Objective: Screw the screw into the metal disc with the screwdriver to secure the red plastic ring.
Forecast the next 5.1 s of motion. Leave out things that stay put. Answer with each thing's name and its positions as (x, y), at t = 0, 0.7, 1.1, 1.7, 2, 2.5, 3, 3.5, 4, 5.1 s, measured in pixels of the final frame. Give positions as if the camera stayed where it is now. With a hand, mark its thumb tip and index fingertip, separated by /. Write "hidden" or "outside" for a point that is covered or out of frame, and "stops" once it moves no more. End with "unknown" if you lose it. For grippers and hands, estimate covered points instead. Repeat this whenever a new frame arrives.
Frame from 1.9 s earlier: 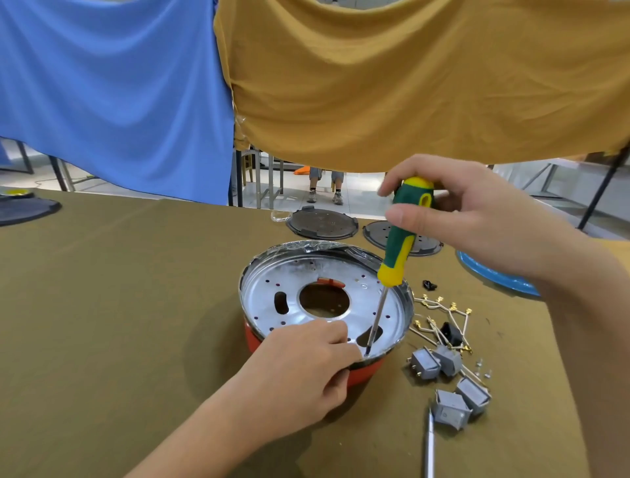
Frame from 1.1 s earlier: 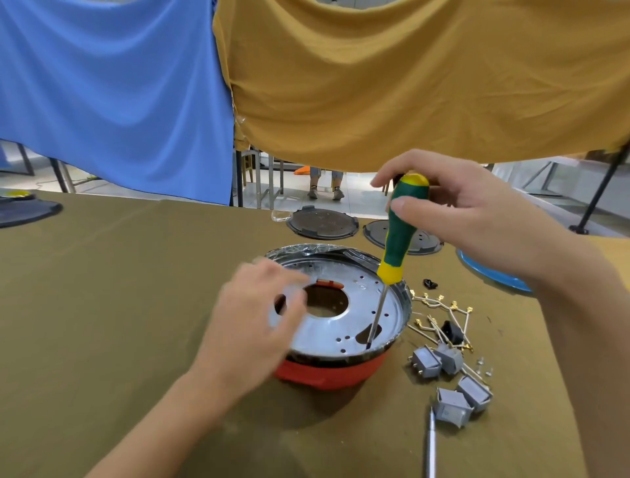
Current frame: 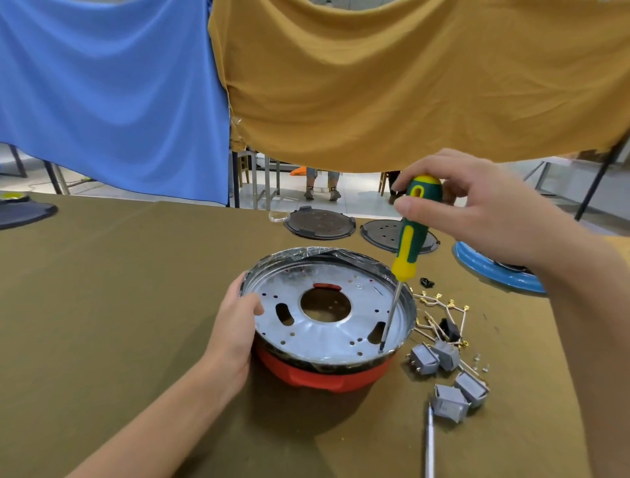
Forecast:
left hand: (264, 318)/(264, 274) (261, 327)/(278, 276) (262, 328)/(284, 276) (324, 338)/(323, 351) (342, 372)/(327, 369) (350, 376)/(326, 368) (349, 372)/(333, 369) (346, 372)/(340, 372) stops
right hand: (397, 198)/(386, 192) (389, 203)/(391, 193) (390, 217)/(383, 204) (386, 208)/(396, 206) (396, 203)/(375, 191) (388, 210)/(382, 203) (384, 213)/(389, 207) (384, 216)/(390, 209) (386, 210)/(391, 208) (391, 209)/(396, 208)

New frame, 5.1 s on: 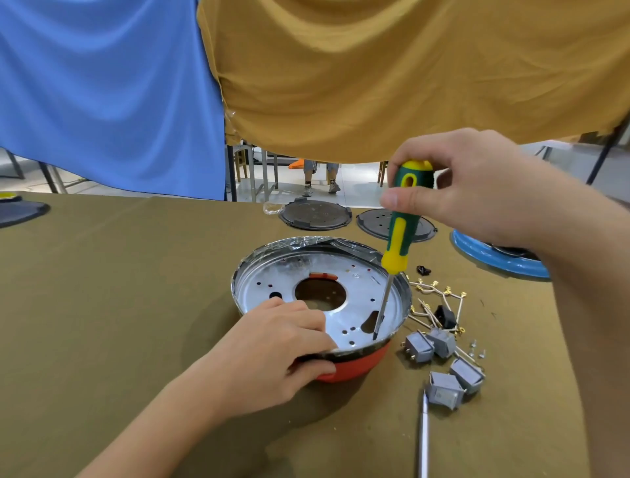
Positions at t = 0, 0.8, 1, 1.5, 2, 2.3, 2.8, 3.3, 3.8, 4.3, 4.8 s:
green and yellow screwdriver: (398, 248) (389, 250) (395, 250) (393, 250) (389, 250) (391, 248) (391, 249) (382, 251) (371, 220) (419, 238) (444, 262)
metal disc with red plastic ring: (321, 300) (319, 300) (320, 300) (321, 300) (320, 300) (321, 300) (321, 300) (321, 300) (317, 298) (319, 299) (319, 281)
left hand: (340, 361)/(328, 363) (338, 363)/(329, 364) (338, 363)/(331, 364) (339, 362)/(333, 362) (338, 363)/(331, 362) (338, 361)/(331, 363) (340, 362)/(332, 362) (339, 362)/(331, 361) (342, 361)/(339, 356) (251, 281)/(227, 251) (249, 290)/(257, 269)
right hand: (376, 190)/(383, 190) (373, 193)/(362, 178) (375, 199)/(373, 194) (381, 206)/(370, 192) (374, 202)/(353, 178) (362, 195)/(375, 189) (365, 193)/(379, 190) (356, 201)/(368, 196) (371, 158)/(365, 157) (424, 271)/(419, 252) (394, 295)/(414, 285)

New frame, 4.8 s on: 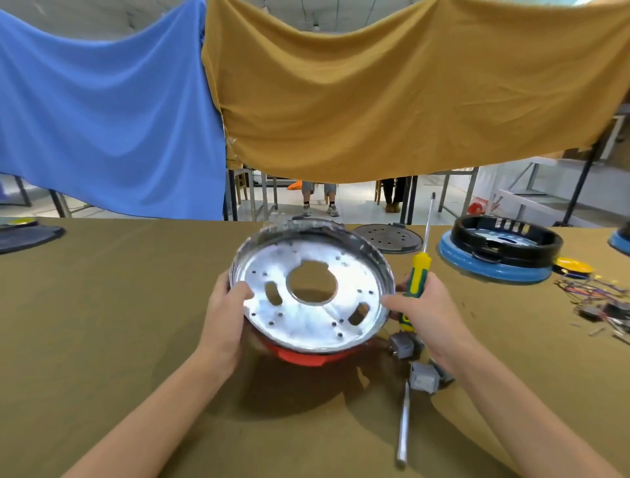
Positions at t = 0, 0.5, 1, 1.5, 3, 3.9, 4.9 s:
green and yellow screwdriver: (420, 266) (433, 266) (433, 268) (432, 265) stops
left hand: (251, 294)/(257, 276) (250, 277)/(254, 260) (250, 276)/(247, 255) (250, 292)/(253, 266) (248, 280)/(254, 261) (228, 252)/(257, 247) (217, 248)/(264, 251)
right hand: (378, 297)/(396, 287) (384, 290)/(401, 279) (392, 290)/(403, 285) (390, 283)/(403, 282) (388, 293)/(395, 275) (387, 290)/(394, 277) (395, 275)/(397, 275)

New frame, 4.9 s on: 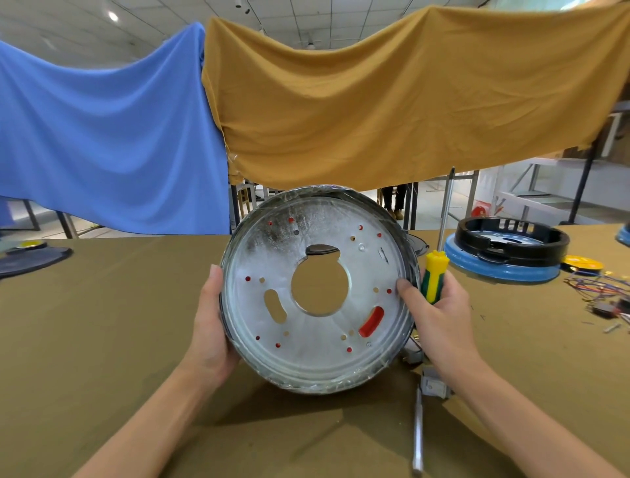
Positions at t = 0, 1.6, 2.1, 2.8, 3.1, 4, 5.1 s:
green and yellow screwdriver: (436, 263) (412, 255) (411, 256) (391, 280) (376, 299) (453, 289) (335, 259)
metal disc with red plastic ring: (320, 286) (296, 334) (296, 334) (313, 377) (305, 405) (299, 405) (315, 433)
right hand: (400, 278)/(402, 278) (376, 281)/(388, 291) (375, 281)/(385, 290) (373, 318)/(390, 316) (363, 343)/(373, 334) (449, 334)/(457, 322) (340, 318)/(347, 292)

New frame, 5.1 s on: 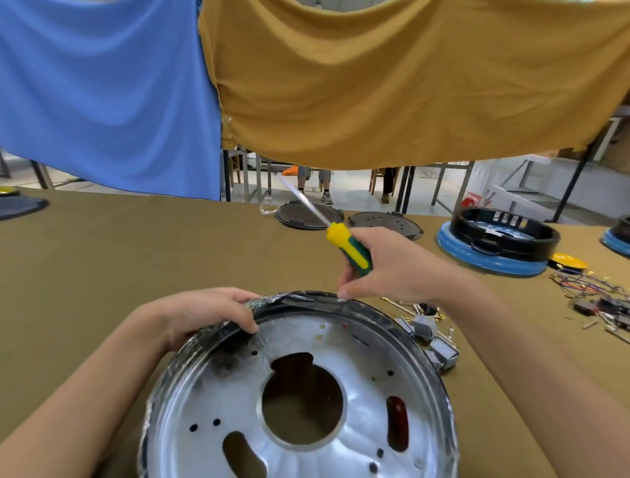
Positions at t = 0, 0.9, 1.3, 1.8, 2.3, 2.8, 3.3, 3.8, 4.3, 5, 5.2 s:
green and yellow screwdriver: (339, 236) (317, 264) (313, 290) (321, 296) (324, 292) (323, 314) (310, 293) (315, 273) (289, 306) (297, 294) (296, 295)
metal disc with red plastic ring: (302, 404) (291, 395) (291, 395) (295, 392) stops
small silver screw: hidden hidden hidden hidden hidden hidden (305, 320) (296, 327) (287, 334) hidden hidden
left hand: (251, 332)/(280, 321) (238, 328)/(258, 324) (244, 327)/(262, 319) (248, 328)/(249, 322) (239, 327)/(255, 318) (241, 337)/(263, 328) (243, 330)/(260, 322) (238, 329)/(262, 322) (238, 329)/(253, 334) (240, 331)/(268, 318) (240, 329)/(267, 319)
right hand: (338, 295)/(348, 270) (317, 307)/(320, 289) (315, 312)/(320, 300) (318, 314)/(329, 297) (317, 314)/(331, 297) (320, 326)/(331, 313) (302, 320)/(319, 303) (307, 302)/(310, 298) (292, 333)/(293, 328) (294, 325)/(295, 320) (293, 325)/(296, 321)

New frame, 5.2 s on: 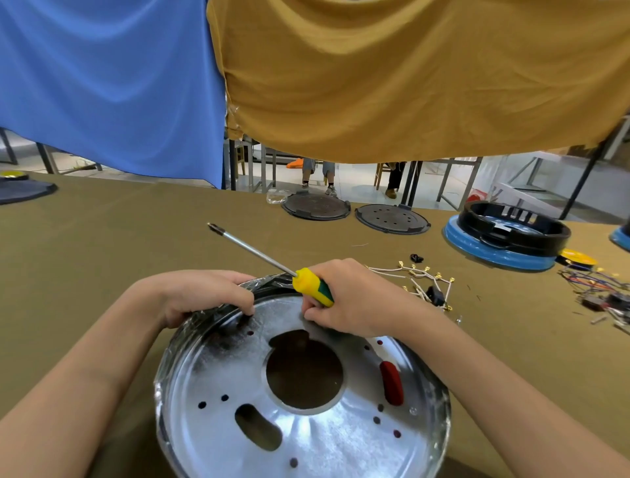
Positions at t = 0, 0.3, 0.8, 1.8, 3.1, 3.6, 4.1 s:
green and yellow screwdriver: (306, 281) (340, 250) (349, 254) (346, 247) (312, 272) (321, 271) (315, 255)
right hand: (302, 310)/(305, 306) (330, 277)/(338, 281) (340, 283)/(342, 279) (340, 283)/(345, 280) (335, 286)/(326, 277) (327, 300)/(323, 283) (326, 298)/(337, 274)

